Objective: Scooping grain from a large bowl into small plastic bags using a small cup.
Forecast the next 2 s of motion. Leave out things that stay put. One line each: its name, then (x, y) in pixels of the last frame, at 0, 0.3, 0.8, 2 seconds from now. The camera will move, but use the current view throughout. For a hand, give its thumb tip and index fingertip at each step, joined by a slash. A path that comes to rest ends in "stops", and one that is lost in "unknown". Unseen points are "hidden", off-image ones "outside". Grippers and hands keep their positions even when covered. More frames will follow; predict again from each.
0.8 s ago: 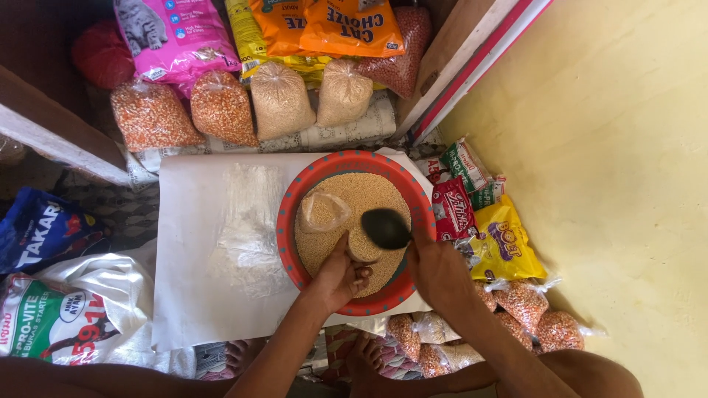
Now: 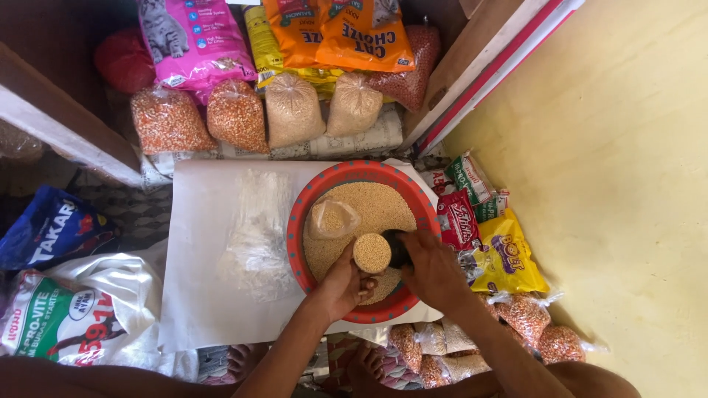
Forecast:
small round cup: (372, 252) (375, 252) (374, 243) (358, 226)
left hand: (352, 233)/(375, 259) (355, 229)/(372, 262) (327, 209)/(306, 213) (338, 226)/(337, 226)
right hand: (404, 270)/(401, 236) (372, 277)/(374, 232) (369, 270)/(377, 222) (346, 252)/(353, 207)

